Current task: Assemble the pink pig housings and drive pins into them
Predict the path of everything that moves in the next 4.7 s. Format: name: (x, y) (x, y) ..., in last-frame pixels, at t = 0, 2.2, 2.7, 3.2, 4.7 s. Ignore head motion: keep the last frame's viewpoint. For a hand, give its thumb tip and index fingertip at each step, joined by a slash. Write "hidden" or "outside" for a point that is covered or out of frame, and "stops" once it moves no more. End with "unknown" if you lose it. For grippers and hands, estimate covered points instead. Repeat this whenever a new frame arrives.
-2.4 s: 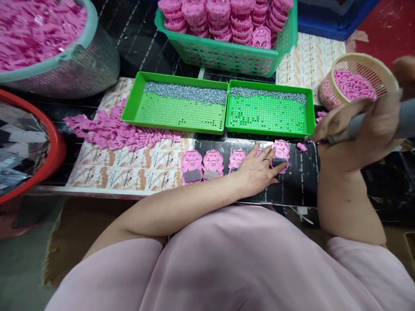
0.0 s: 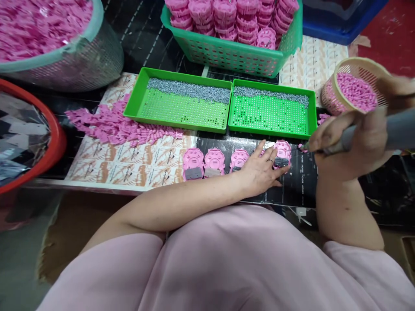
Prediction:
grey electric screwdriver: (379, 134) hidden (340, 81) hidden (340, 89)
left hand: (282, 183)/(289, 166) (260, 163)/(258, 159) (262, 163)/(259, 159) stops

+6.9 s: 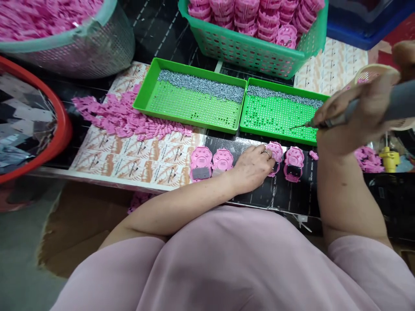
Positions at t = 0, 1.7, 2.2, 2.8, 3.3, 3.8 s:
grey electric screwdriver: hidden (351, 167) (353, 125) (354, 93) (351, 97) (355, 154)
left hand: (269, 168)/(269, 164) (270, 184)/(279, 168) (269, 184)/(274, 169) (269, 185)/(280, 168) stops

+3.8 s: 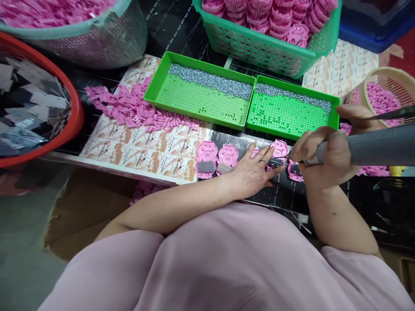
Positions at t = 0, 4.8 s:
grey electric screwdriver: (366, 149) (344, 145)
left hand: (272, 183)/(283, 167) (260, 166)/(258, 162)
right hand: (328, 140)/(347, 118) (326, 131)/(305, 155)

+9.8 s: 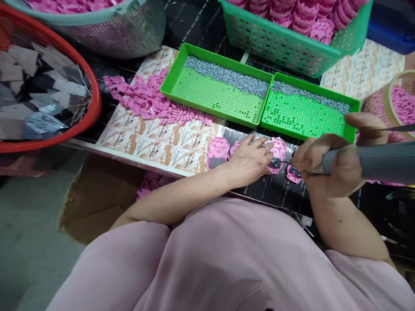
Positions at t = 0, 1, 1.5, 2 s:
grey electric screwdriver: (370, 162) (397, 90) (376, 84) (370, 148)
left hand: (271, 170)/(271, 156) (272, 171)/(270, 156) (273, 171)/(276, 156) (274, 170)/(282, 160)
right hand: (334, 158)/(328, 150) (379, 64)/(329, 88) (343, 69)/(347, 65) (352, 132)/(332, 147)

